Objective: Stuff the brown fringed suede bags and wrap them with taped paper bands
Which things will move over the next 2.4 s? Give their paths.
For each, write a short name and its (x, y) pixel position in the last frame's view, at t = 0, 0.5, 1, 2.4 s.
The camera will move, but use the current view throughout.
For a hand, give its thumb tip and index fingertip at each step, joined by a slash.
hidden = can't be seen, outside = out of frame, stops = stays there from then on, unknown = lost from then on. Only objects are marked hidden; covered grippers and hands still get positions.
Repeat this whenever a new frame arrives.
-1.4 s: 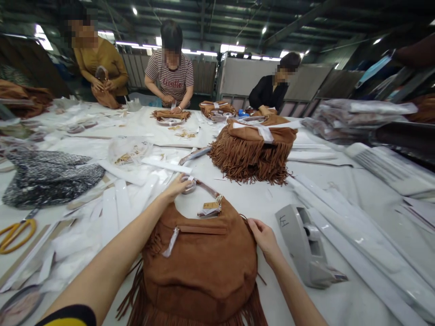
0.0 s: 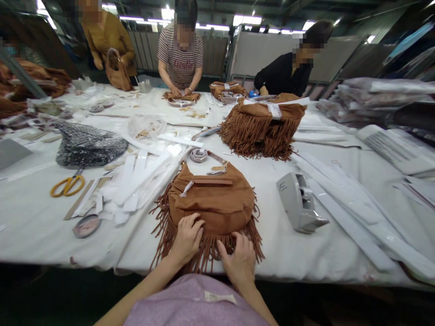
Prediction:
brown fringed suede bag: (209, 206) (209, 199) (210, 198) (209, 190)
left hand: (199, 231)/(205, 223) (203, 214)/(204, 208) (208, 226)/(204, 207) (200, 226)/(207, 209)
right hand: (224, 241)/(232, 236) (243, 233)/(235, 231) (271, 251)/(257, 244) (269, 254)/(271, 241)

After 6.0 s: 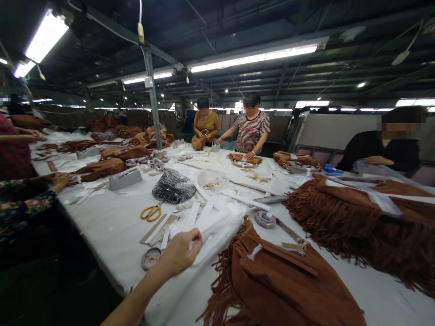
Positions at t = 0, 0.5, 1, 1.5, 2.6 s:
brown fringed suede bag: (285, 281) (285, 281) (282, 296) (282, 295) (297, 285)
translucent white paper band: (211, 237) outside outside outside hidden
left hand: (203, 243)/(202, 247) (216, 319)/(220, 320) outside outside/(262, 312) (272, 286)/(269, 290)

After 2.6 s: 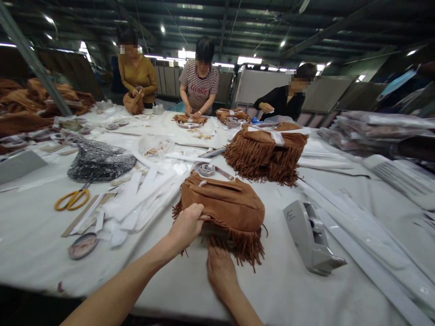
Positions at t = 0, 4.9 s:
brown fringed suede bag: (223, 206) (219, 216)
left hand: (204, 215)/(202, 218) (216, 168)/(214, 168)

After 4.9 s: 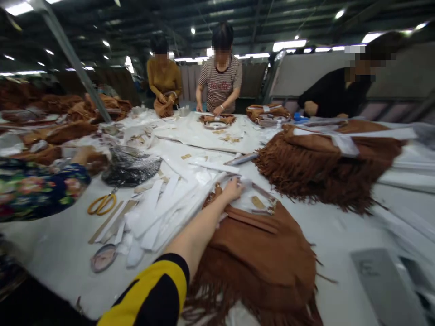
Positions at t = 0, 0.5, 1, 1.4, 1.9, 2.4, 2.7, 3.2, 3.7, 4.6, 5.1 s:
brown fringed suede bag: (255, 254) (255, 254) (255, 254) (246, 263) (243, 261) (252, 273) (244, 267) (253, 263) (250, 255) (255, 267) (250, 263)
translucent white paper band: (239, 314) outside outside outside stops
left hand: (246, 185)/(243, 184) (221, 316)/(215, 287) (213, 310)/(213, 315) (210, 317)/(211, 322) outside (222, 260)/(222, 255) (338, 293)/(308, 288) (216, 212)/(211, 216) (209, 222)/(211, 224) (188, 241)/(185, 238) (200, 245)/(205, 253)

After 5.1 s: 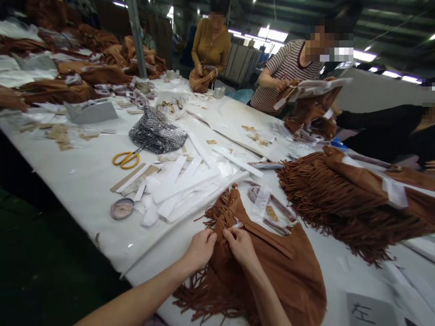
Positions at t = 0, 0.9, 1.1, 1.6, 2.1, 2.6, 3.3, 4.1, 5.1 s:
brown fringed suede bag: (262, 267) (260, 270) (256, 273) (254, 282) (247, 276) (255, 276) (249, 275) (250, 276) (246, 273)
left hand: (216, 232)/(217, 241) (228, 239)/(226, 238) (222, 241)/(219, 241) (211, 245)/(206, 242) (213, 247)/(206, 239) (222, 248)/(221, 249) (212, 235)/(203, 234) (222, 234)/(219, 235) (212, 230)/(201, 234)
right hand: (223, 228)/(225, 240) (247, 259)/(246, 269) (260, 270)/(264, 295) (260, 262)/(270, 284) outside (310, 301)/(303, 313) (314, 307)/(308, 321) (319, 306)/(306, 315) (313, 316)/(304, 322)

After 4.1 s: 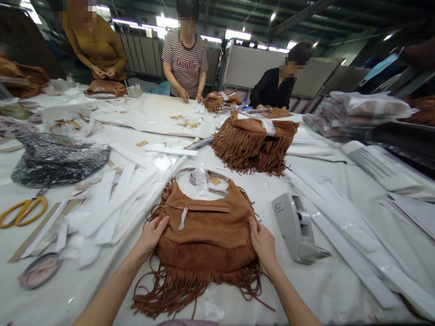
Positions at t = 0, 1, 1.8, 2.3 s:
left hand: (169, 216)/(171, 219) (162, 219)/(154, 229) (173, 277)/(173, 280) outside/(210, 306)
right hand: (251, 218)/(250, 230) (251, 227)/(251, 235) (242, 269)/(238, 271) (235, 277)/(239, 270)

